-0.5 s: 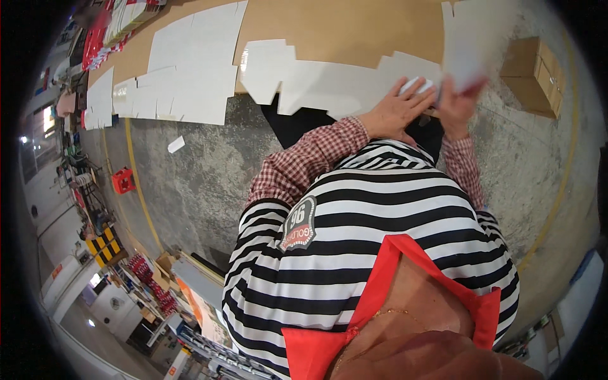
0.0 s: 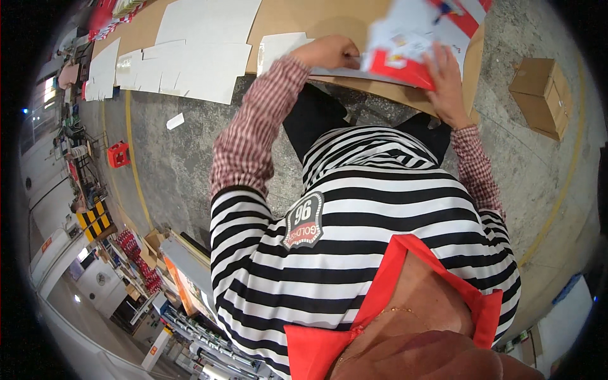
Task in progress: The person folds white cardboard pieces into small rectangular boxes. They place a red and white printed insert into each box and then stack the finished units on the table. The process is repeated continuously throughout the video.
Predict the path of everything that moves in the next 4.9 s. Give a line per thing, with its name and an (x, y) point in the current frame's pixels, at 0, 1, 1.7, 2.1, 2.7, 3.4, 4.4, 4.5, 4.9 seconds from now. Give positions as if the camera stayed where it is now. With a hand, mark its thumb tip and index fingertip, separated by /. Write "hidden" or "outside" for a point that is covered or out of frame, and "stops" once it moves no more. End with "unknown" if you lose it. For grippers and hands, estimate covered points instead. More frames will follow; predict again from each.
red and white cardboard box blank: (418, 43) (403, 60) (414, 59) (418, 57) (393, 9) outside hidden hidden hidden
red and white cardboard box blank: (198, 52) (198, 52) (198, 52) (198, 52) (198, 52) (198, 52) (409, 59) (407, 56) (407, 54)
left hand: (350, 64)/(353, 55) (293, 84)/(281, 80) (381, 91)/(369, 40) (382, 63)/(378, 35) (364, 50)/(350, 17) (310, 58)/(302, 42) (382, 91)/(401, 78) (384, 81)/(398, 67) (373, 100)/(386, 71)
right hand: (423, 80)/(425, 51) (364, 103)/(355, 76) (397, 91)/(392, 56) (420, 80)/(421, 58) (432, 62)/(440, 37) outside (481, 128)/(477, 111) (478, 116)/(479, 100) (419, 95)/(420, 69)

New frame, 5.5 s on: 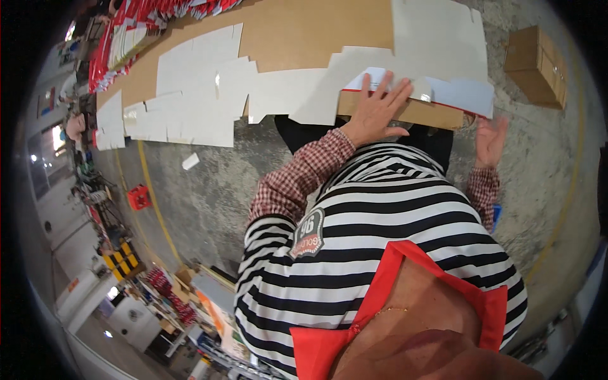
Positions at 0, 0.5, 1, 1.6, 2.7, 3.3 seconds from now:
red and white cardboard box blank: (409, 68) (381, 57) (378, 55) (384, 69) (393, 69) (396, 50)
left hand: (407, 134)/(413, 87) (332, 111)/(338, 92) (303, 94)/(294, 90) (295, 130)/(262, 121) (363, 106)/(342, 66) (352, 83)/(353, 56)
right hand: (500, 109)/(506, 99) (404, 83)/(388, 48) (387, 93)/(378, 70) (359, 124)/(342, 104) (382, 109)/(368, 79) (462, 86)/(456, 75)

